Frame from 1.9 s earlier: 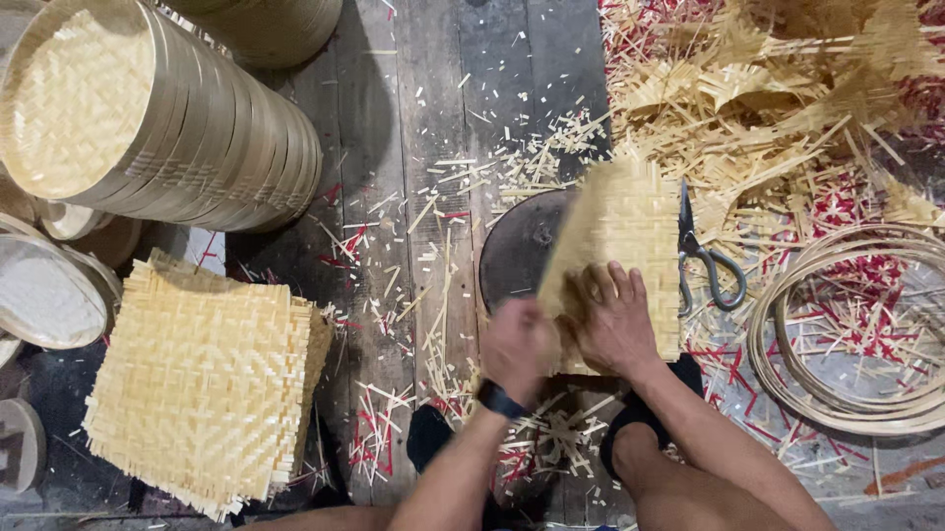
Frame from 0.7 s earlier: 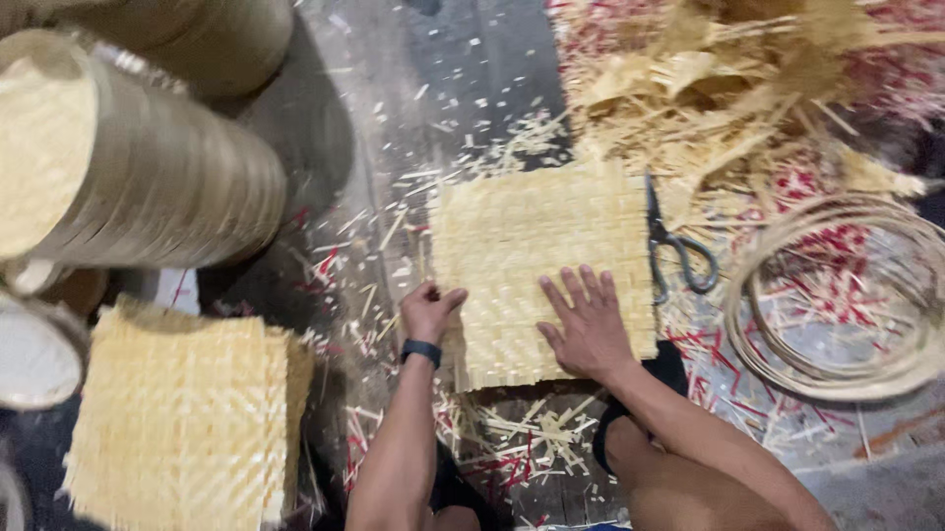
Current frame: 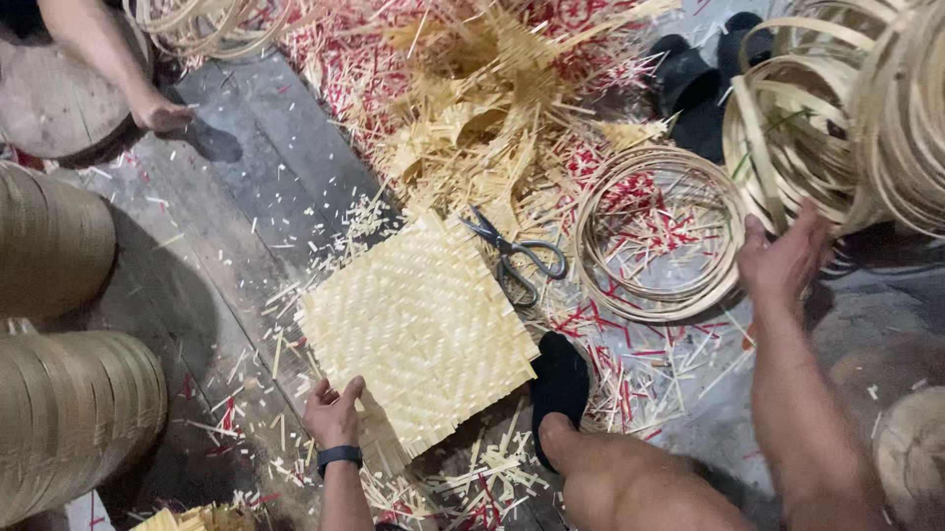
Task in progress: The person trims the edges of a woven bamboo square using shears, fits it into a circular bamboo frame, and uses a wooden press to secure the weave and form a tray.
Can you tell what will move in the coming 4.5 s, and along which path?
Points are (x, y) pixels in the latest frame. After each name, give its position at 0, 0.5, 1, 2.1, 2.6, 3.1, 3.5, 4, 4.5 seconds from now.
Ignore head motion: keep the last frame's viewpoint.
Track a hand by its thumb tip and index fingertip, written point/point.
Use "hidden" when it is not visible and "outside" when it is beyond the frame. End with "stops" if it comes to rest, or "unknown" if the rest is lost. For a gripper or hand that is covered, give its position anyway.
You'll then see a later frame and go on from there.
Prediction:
thin bamboo hoop: (768, 155) (763, 141) (476, 228) (342, 204) (326, 257) (333, 322) (385, 398) (363, 352) (369, 336)
green tie strip: (783, 118) (673, 155) (541, 350) hidden (658, 65) stops
left hand: (358, 379)/(332, 386) (352, 361)/(281, 371) (339, 321)/(366, 297) (195, 346)/(214, 337) (209, 375)/(226, 368) (215, 417)/(225, 429) (193, 391)/(219, 422) (193, 411)/(240, 407) (239, 399)/(263, 395)
right hand: (747, 225)/(787, 209) (908, 124)/(861, 148) (631, 206)/(598, 213) (706, 356)/(697, 346) (416, 91)/(419, 123) (421, 186)/(463, 255) (412, 246)/(465, 280) (457, 227)/(468, 283) (460, 261)/(459, 261)

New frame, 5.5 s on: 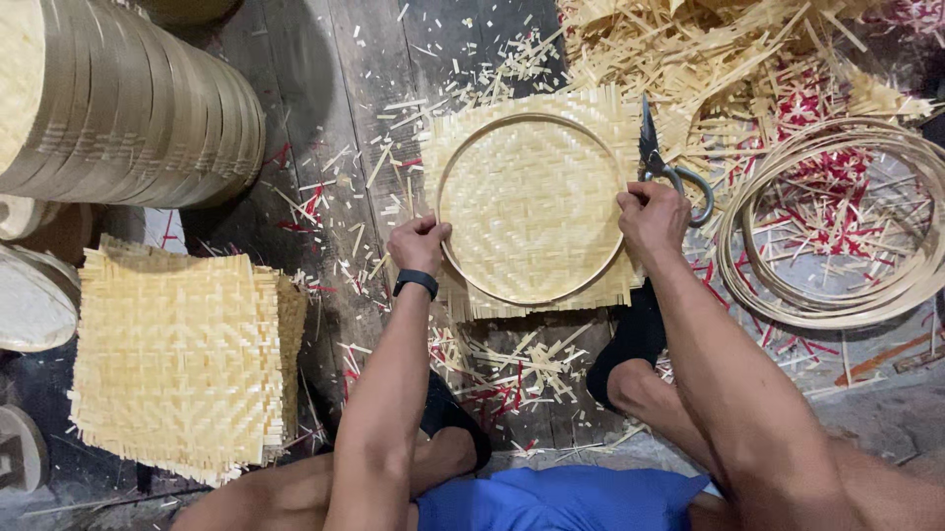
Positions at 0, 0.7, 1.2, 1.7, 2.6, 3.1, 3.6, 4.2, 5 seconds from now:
woven bamboo square: (532, 207) (532, 207) (532, 207) (532, 207) (559, 219) (557, 216) (547, 232) (546, 238) (523, 232)
thin bamboo hoop: (532, 208) (537, 222) (535, 225) (529, 234) (557, 232) (556, 228) (547, 240) (549, 241) (532, 235)
left hand: (445, 227)/(433, 219) (451, 234)/(443, 229) (449, 237)/(440, 233) (458, 221)/(444, 206) (534, 129)/(531, 127) (537, 129)/(530, 124) (534, 131)/(527, 144) (533, 130)/(518, 152) (449, 162)/(454, 177)
right hand: (622, 195)/(631, 187) (631, 207)/(640, 199) (629, 210)/(638, 203) (587, 243)/(606, 196) (536, 312)/(516, 266) (517, 304)/(514, 267) (563, 136)/(562, 140) (600, 144)/(605, 176) (456, 141)/(491, 134)

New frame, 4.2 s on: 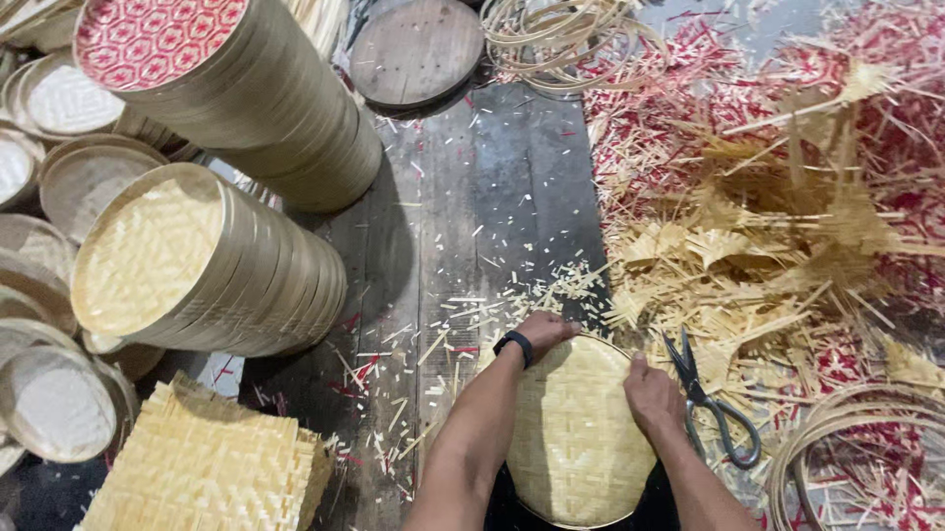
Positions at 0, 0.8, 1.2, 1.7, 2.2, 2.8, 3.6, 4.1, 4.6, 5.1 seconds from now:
woven bamboo square: (579, 431) (559, 425) (553, 426) (571, 414) (575, 417) (570, 441) (576, 454) (582, 448) (585, 457) (576, 458)
thin bamboo hoop: (580, 431) (567, 428) (567, 424) (572, 416) (575, 420) (570, 442) (576, 454) (580, 450) (584, 458) (576, 458)
metal shears: (703, 401) (703, 401) (703, 401) (703, 401) (703, 401) (703, 401) (703, 401) (703, 401) (703, 401) (683, 402)
left hand: (578, 328)/(561, 343) (501, 344)/(501, 354) (503, 349)/(505, 368) (497, 370)/(473, 360) (482, 432)/(472, 423) (475, 397)/(492, 399) (543, 437)/(495, 406) (558, 455)/(508, 407) (560, 453)/(519, 410) (606, 471)/(577, 411)
right hand: (637, 354)/(640, 380) (512, 334)/(541, 328) (514, 336)/(543, 334) (716, 403)/(725, 393) outside (650, 427)/(666, 433) (597, 446)/(622, 393) (595, 450)/(602, 395) (597, 461)/(606, 408) (699, 453)/(727, 432)

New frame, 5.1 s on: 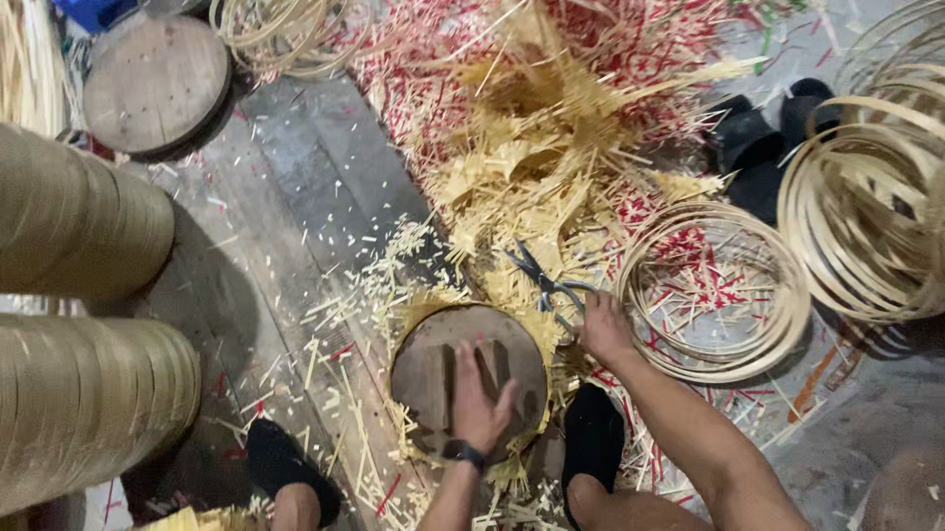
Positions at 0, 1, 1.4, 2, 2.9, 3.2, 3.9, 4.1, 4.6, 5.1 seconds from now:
woven bamboo square: (470, 383) (469, 386) (470, 385) (473, 394) (471, 404) (467, 409) (458, 408) stops
thin bamboo hoop: (470, 383) (467, 386) (468, 384) (471, 393) (471, 401) (466, 406) stops
round wooden press: (470, 383) (469, 386) (470, 383) (472, 391) (472, 400) (468, 405) stops
metal shears: (551, 289) (556, 340) (566, 332) (561, 333) (523, 329) (540, 330) (516, 329) (534, 332) (542, 335) (540, 340)
left hand: (504, 379)/(457, 345) (493, 416)/(496, 365) (494, 420)/(498, 366) (482, 431)/(501, 378) (475, 443)/(502, 405) (497, 410)/(445, 387) (502, 387)/(426, 376) (505, 402)/(431, 373) (504, 430)/(445, 370) (498, 446)/(468, 376)
right hand: (577, 322)/(590, 294) (567, 359)/(588, 339) (585, 356)/(600, 352) (577, 342)/(590, 326) (545, 337)/(563, 314) (555, 342)/(573, 320) (548, 342)/(560, 324) (559, 342)/(570, 336) (551, 346)/(568, 330) (559, 348)/(570, 334)

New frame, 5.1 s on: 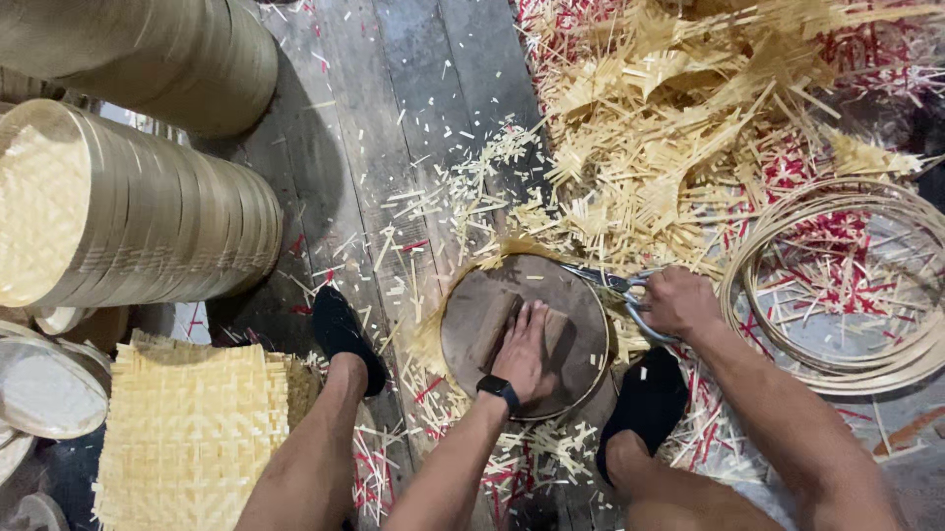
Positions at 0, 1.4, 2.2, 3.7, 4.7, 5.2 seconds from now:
metal shears: (620, 288) (626, 290) (578, 280) (588, 289) (579, 278) (704, 250)
left hand: (551, 378)/(537, 305) (520, 382)/(552, 346) (553, 312)/(473, 313) (555, 374)/(514, 299) (530, 381)/(535, 314) (528, 384)/(546, 327)
right hand: (639, 301)/(656, 290) (627, 300)/(657, 290) (605, 297)/(622, 284) (622, 303)/(640, 296) (599, 292)/(620, 286) (681, 265)/(697, 282)

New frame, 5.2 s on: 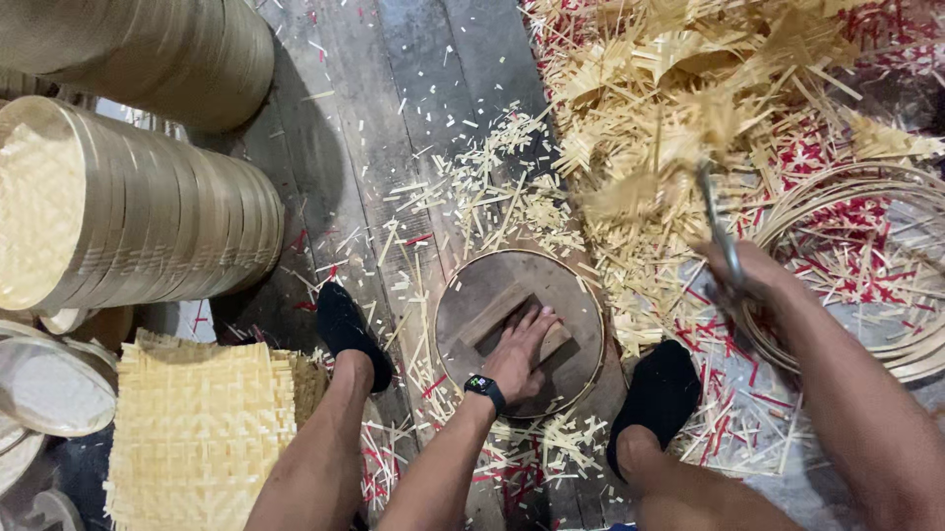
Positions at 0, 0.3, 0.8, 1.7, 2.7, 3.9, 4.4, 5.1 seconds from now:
woven bamboo square: hidden hidden hidden hidden hidden hidden (527, 256) (499, 270)
thin bamboo hoop: (520, 333) (519, 336) (520, 337) (517, 337) (523, 337) (534, 288) (527, 256) (499, 270)
round wooden press: (520, 333) (519, 336) (520, 337) (517, 337) (523, 337) (534, 288) (536, 258) (613, 332)
metal shears: (719, 236) (709, 334) (704, 189) (664, 247) stops
heap of yellow bamboo offcuts: (687, 103) (680, 103) (731, 65) (689, 85) stops
left hand: (537, 375)/(555, 318) (540, 376)/(553, 317) (547, 370)/(553, 317) (558, 259)/(545, 253) (450, 306)/(445, 307) (504, 358)/(497, 365) (476, 318)/(460, 289) (429, 281)/(434, 259)
right hand: (695, 252)/(711, 269) (711, 348)/(743, 351) (699, 188)/(727, 202) (597, 314)/(600, 317) (598, 333)/(611, 334) (605, 303)/(613, 301) (566, 250)/(557, 249) (663, 328)/(633, 318)

